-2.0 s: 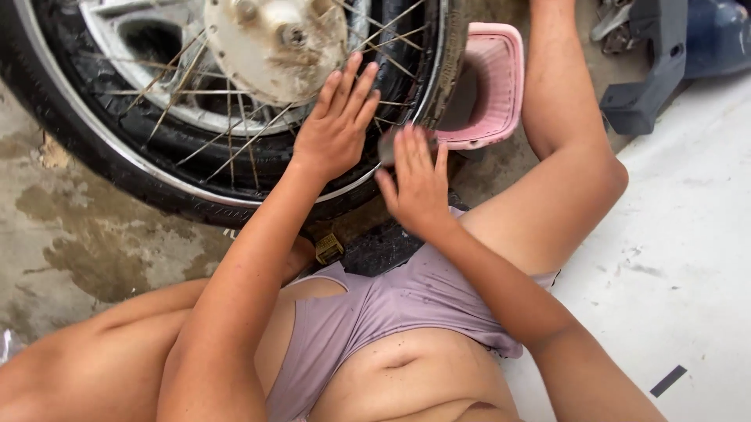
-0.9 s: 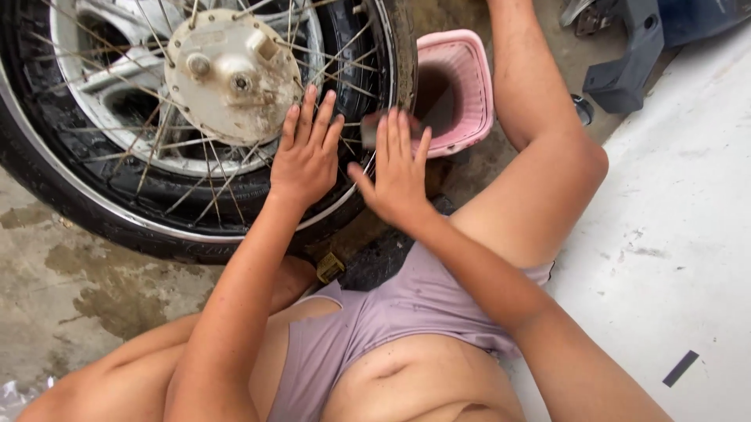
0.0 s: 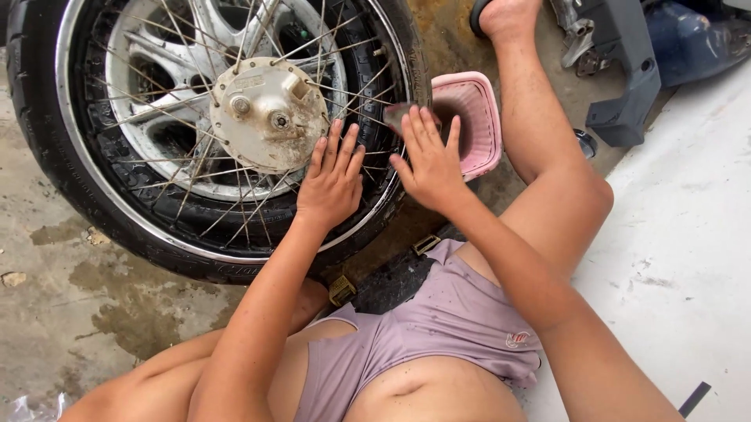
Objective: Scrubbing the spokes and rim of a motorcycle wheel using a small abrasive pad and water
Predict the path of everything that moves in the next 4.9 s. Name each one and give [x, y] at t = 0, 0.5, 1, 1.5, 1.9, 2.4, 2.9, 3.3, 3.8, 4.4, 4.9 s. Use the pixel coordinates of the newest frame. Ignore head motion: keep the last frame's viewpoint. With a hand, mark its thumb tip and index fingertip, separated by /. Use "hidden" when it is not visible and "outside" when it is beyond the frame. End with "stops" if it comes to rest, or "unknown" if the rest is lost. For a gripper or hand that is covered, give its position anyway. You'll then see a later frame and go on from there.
small gray abrasive pad: [401, 116] [403, 93] [403, 72] [425, 83] [415, 76] [418, 147] [419, 78] [419, 129] [412, 150] [395, 155] [379, 153]
left hand: [359, 172]/[360, 144] [360, 174]/[359, 141] [363, 177]/[358, 142] [363, 175]/[360, 142] [362, 179]/[357, 144] [361, 181]/[356, 144] [362, 179]/[356, 142] [363, 178]/[359, 145] [367, 180]/[363, 143] [386, 165]/[385, 158] [375, 155]/[367, 147]
right hand: [390, 158]/[404, 117] [388, 141]/[403, 97] [415, 106]/[406, 73] [409, 109]/[414, 77] [390, 105]/[403, 69] [407, 168]/[409, 142] [406, 98]/[409, 73] [402, 148]/[403, 124] [402, 169]/[398, 143] [390, 170]/[402, 150] [383, 149]/[391, 138]

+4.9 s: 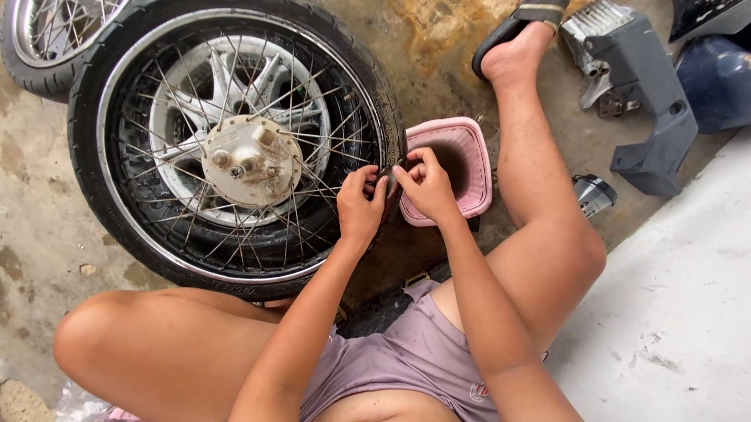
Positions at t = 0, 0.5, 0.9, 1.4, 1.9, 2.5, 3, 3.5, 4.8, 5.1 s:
small gray abrasive pad: [392, 176] [393, 147] [393, 149] [384, 166] [383, 166] [381, 144] [381, 184] [382, 158] [353, 244] [372, 222]
left hand: [384, 178]/[377, 171] [381, 137]/[374, 140] [384, 135]/[376, 135] [387, 173]/[384, 172] [387, 167]/[378, 160] [378, 141]/[373, 147] [381, 184]/[376, 189] [381, 156]/[376, 166] [354, 246]/[349, 243] [373, 223]/[367, 224]
right hand: [397, 172]/[409, 161] [393, 161]/[405, 160] [392, 161]/[406, 159] [387, 169]/[406, 151] [388, 166]/[403, 159] [398, 154]/[399, 159] [402, 151]/[401, 158] [402, 148]/[401, 155] [406, 153]/[415, 149] [411, 149]/[419, 146]

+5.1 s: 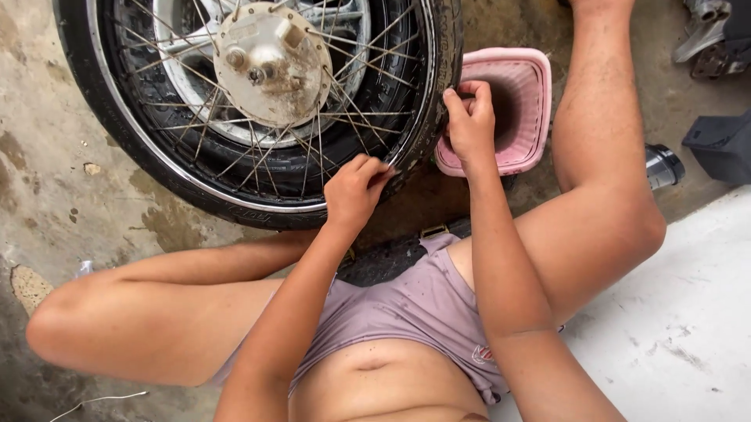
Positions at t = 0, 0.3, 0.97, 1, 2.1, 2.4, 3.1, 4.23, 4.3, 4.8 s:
small gray abrasive pad: [388, 172] [401, 159] [389, 175] [384, 178] [409, 161] [420, 148] [421, 147] [419, 154] [418, 155] [417, 160]
left hand: [390, 173]/[382, 173] [402, 160]/[393, 159] [389, 170]/[383, 170] [384, 176]/[379, 174] [410, 161]/[405, 159] [419, 146]/[410, 145] [420, 148]/[413, 145] [421, 154]/[415, 155] stops
right hand: [448, 92]/[458, 92] [455, 88]/[459, 87] [461, 85]/[465, 82] [461, 85]/[465, 82] [471, 90]/[451, 110] [473, 87]/[463, 105] [459, 92]/[459, 110] stops

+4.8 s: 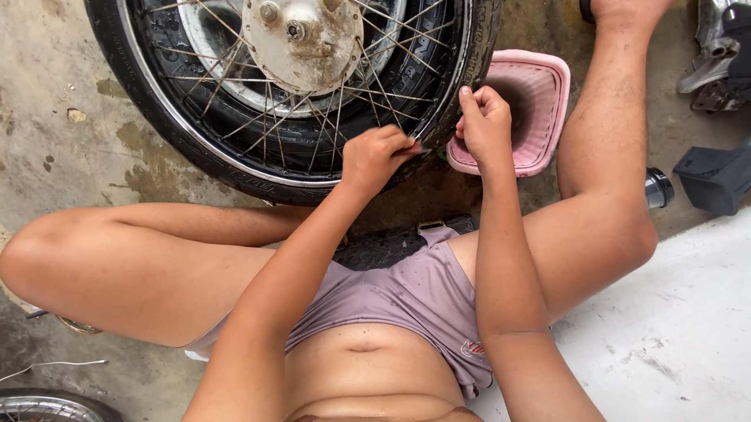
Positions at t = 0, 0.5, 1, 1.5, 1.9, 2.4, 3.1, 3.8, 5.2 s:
small gray abrasive pad: [413, 149] [396, 155] [398, 156] [407, 145] [402, 150] [401, 153] [415, 142] [396, 161] [427, 128]
left hand: [416, 148]/[410, 147] [394, 161]/[394, 152] [396, 161]/[393, 153] [411, 145]/[400, 144] [404, 149]/[392, 149] [403, 150]/[396, 150] [410, 144]/[404, 145] [397, 159]/[390, 157] [433, 99]/[438, 101]
right hand: [467, 91]/[464, 110] [466, 87]/[464, 106] [468, 86]/[465, 106] [468, 83]/[474, 104] [471, 81]/[477, 103] [471, 81]/[478, 105] [473, 79]/[481, 102] [475, 83]/[481, 107] [418, 141]/[422, 123]

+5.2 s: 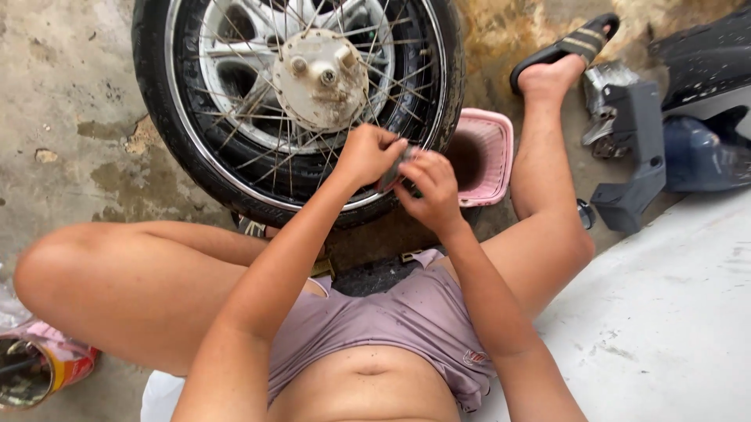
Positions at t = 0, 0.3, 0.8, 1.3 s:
small gray abrasive pad: [397, 169] [391, 172] [431, 152] [422, 158]
left hand: [400, 146]/[401, 148] [392, 155]/[395, 156] [402, 154]/[407, 151] [397, 164]/[408, 146]
right hand: [391, 178]/[398, 164] [403, 178]/[392, 171] [440, 159]/[427, 142] [407, 196]/[413, 157]

